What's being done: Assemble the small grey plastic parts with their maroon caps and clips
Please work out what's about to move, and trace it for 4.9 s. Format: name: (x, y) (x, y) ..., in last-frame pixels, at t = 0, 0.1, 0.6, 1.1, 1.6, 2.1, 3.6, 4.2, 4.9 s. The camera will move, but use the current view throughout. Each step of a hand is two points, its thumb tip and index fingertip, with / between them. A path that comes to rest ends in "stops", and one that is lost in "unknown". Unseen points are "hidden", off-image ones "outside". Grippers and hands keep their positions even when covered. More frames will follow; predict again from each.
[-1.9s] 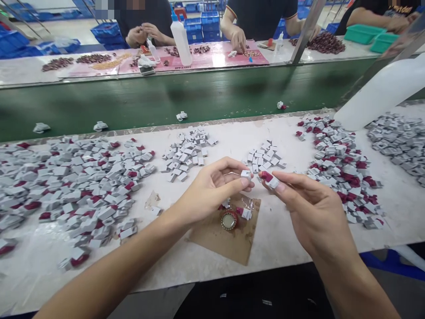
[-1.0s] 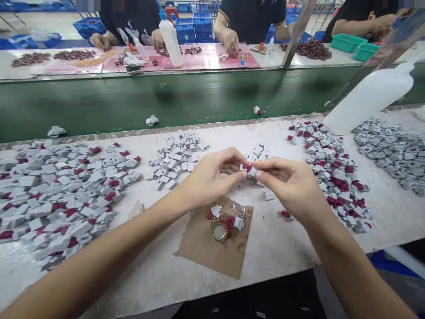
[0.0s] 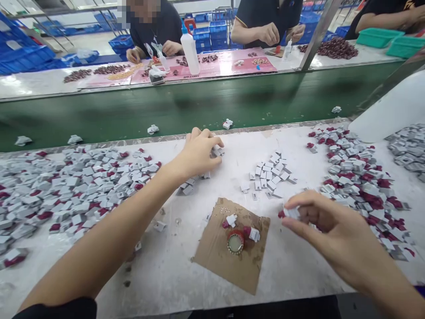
grey and maroon plastic part: (290, 214) (287, 235) (299, 252) (262, 277) (242, 291) (282, 244) (220, 121) (194, 138) (194, 138)
grey and maroon plastic part: (337, 110) (337, 110) (337, 110) (337, 110) (337, 110) (337, 110) (271, 116) (288, 243) (297, 259)
small grey plastic cap: (217, 151) (219, 151) (248, 182) (234, 201) (224, 196) (247, 197) hidden hidden hidden
left hand: (218, 156)/(223, 150) (217, 155)/(222, 152) (255, 183)/(252, 177) (243, 203)/(236, 192) (234, 202)/(229, 194) (257, 203)/(252, 194) (223, 121)/(217, 124) (214, 155)/(219, 155) (242, 187)/(240, 185)
right hand: (282, 216)/(285, 211) (282, 238)/(280, 230) (287, 241)/(282, 227) (270, 254)/(265, 252) (255, 257)/(243, 254) (277, 212)/(277, 197) (262, 116)/(262, 113) (291, 243)/(281, 238) (306, 267)/(290, 250)

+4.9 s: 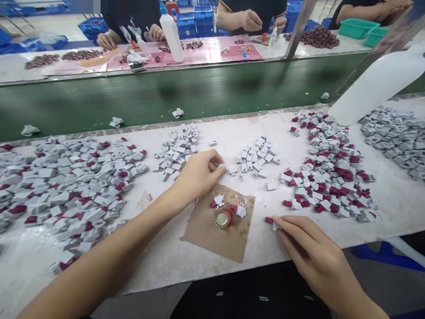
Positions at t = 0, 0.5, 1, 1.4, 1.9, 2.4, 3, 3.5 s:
grey and maroon plastic part: (272, 222) (206, 236) hidden hidden (226, 127) (184, 112) (104, 115) (104, 115)
grey and maroon plastic part: (325, 96) (325, 96) (325, 96) (325, 96) (325, 96) (289, 145) (243, 209) (224, 222)
small grey plastic cap: (222, 167) (210, 162) (237, 173) (244, 174) hidden hidden hidden hidden
small grey plastic cap: (213, 144) (213, 144) (213, 144) (213, 144) (213, 144) (213, 144) (212, 152) (213, 161)
left hand: (227, 170)/(225, 168) (223, 171)/(213, 160) (248, 178)/(248, 168) (256, 181)/(254, 172) (229, 135)/(230, 131) (190, 112)/(185, 108) (211, 158)/(215, 156) (214, 166)/(218, 164)
right hand: (284, 235)/(271, 222) (238, 227)/(222, 227) (263, 177)/(261, 173) (260, 179)/(259, 174) (264, 136)/(261, 125) (273, 100)/(274, 99) (252, 212)/(246, 206) (237, 222)/(227, 217)

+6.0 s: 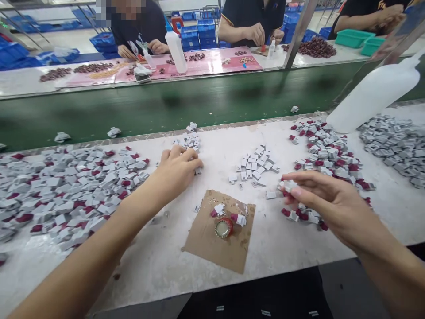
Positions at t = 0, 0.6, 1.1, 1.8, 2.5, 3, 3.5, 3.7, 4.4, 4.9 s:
grey and maroon plastic part: (287, 187) (266, 213) (263, 227) (233, 236) (240, 206) (259, 201) (259, 200) (257, 199) (233, 197) (183, 116)
small grey plastic cap: (198, 169) (239, 182) (220, 178) (221, 185) (231, 183) (244, 179) (247, 180) (248, 181) (243, 187) hidden
left hand: (193, 170)/(201, 172) (247, 186)/(237, 181) (220, 181)/(220, 179) (229, 192)/(223, 186) (238, 189)/(236, 184) (255, 188)/(252, 184) (260, 190)/(257, 192) (256, 190)/(258, 193) (240, 192)/(241, 201) (186, 119)/(187, 127)
right hand: (290, 188)/(284, 179) (268, 203)/(265, 199) (271, 228)/(266, 218) (251, 226)/(250, 222) (264, 198)/(263, 192) (272, 190)/(272, 185) (269, 186)/(268, 180) (265, 187)/(266, 181) (252, 195)/(247, 190) (223, 131)/(213, 123)

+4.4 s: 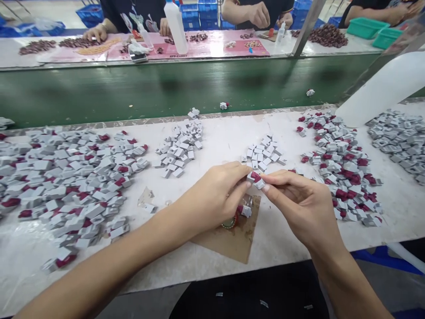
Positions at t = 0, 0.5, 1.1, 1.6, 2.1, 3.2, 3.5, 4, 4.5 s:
grey and maroon plastic part: (256, 180) (186, 92) (174, 101) (31, 102) stops
grey and maroon plastic part: (224, 105) (224, 105) (221, 100) (275, 220) (278, 224) (279, 174) (275, 176) (254, 149) (232, 126)
grey and maroon plastic part: (310, 92) (310, 92) (310, 92) (310, 92) (310, 92) (310, 92) (310, 92) (310, 92) (237, 95)
small grey plastic cap: hidden hidden hidden hidden (199, 143) (251, 171) (259, 172) (247, 148) hidden
left hand: (248, 181)/(248, 190) (189, 101)/(190, 110) (179, 104)/(175, 107) (188, 137)/(191, 130) (208, 147)/(208, 147) (261, 176)/(254, 169) (272, 180)/(264, 169) (248, 150)/(250, 145) unknown
right hand: (261, 184)/(258, 178) (228, 118)/(218, 108) (227, 118)/(223, 113) (281, 232)/(274, 223) (279, 227)/(275, 220) (281, 177)/(283, 173) (278, 177)/(278, 171) (258, 147)/(255, 142) (234, 98)/(231, 97)

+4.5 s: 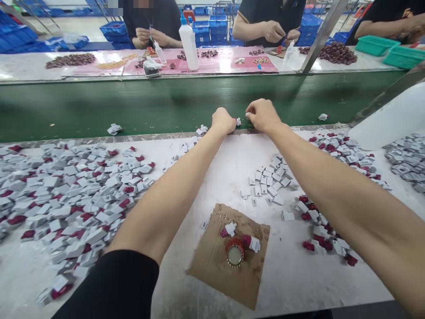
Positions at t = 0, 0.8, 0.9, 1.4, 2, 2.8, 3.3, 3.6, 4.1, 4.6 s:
grey and maroon plastic part: (195, 179) (106, 152) stops
grey and maroon plastic part: (248, 115) (303, 277) (305, 279) (265, 304) (319, 226) (313, 234) (247, 125) (248, 123) (195, 138) (195, 138)
grey and maroon plastic part: (323, 117) (323, 117) (323, 117) (323, 117) (323, 117) (323, 117) (265, 121) (270, 126) (299, 279) (290, 303)
small grey plastic cap: hidden hidden (216, 163) (250, 198) (279, 205) (284, 208) hidden hidden hidden hidden
right hand: (245, 117)/(241, 116) (299, 271)/(290, 261) (298, 269)/(291, 263) (261, 273)/(249, 271) (316, 210)/(311, 206) (295, 214)/(294, 211) (267, 124)/(258, 114) (266, 135)/(265, 130) (304, 280)/(297, 269) (290, 281)/(286, 272)

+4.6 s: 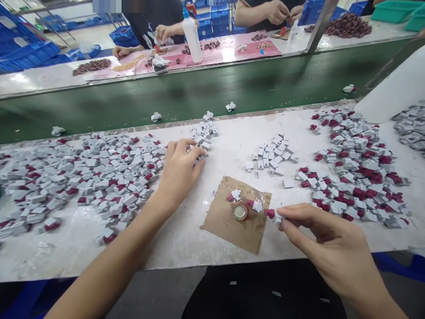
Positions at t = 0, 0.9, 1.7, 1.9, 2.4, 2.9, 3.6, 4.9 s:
grey and maroon plastic part: (274, 216) (239, 218) (274, 197) (278, 189) (300, 164) (299, 159) (256, 100) (242, 99)
grey and maroon plastic part: (349, 89) (349, 89) (349, 89) (349, 89) (349, 89) (349, 89) (281, 98) (302, 204)
small grey plastic cap: hidden hidden (215, 178) (227, 172) (279, 162) (282, 160) hidden hidden
left hand: (200, 158)/(206, 158) (218, 177)/(226, 177) (216, 180)/(220, 177) (236, 177)/(230, 172) (292, 179)/(289, 165) (292, 173)/(288, 163) (256, 105)/(253, 102) (249, 157)/(244, 154)
right hand: (282, 222)/(279, 215) (251, 217)/(247, 224) (278, 197)/(275, 193) (282, 190)/(281, 185) (299, 167)/(298, 164) (290, 165)/(291, 162) (278, 101)/(274, 95) (303, 209)/(303, 204)

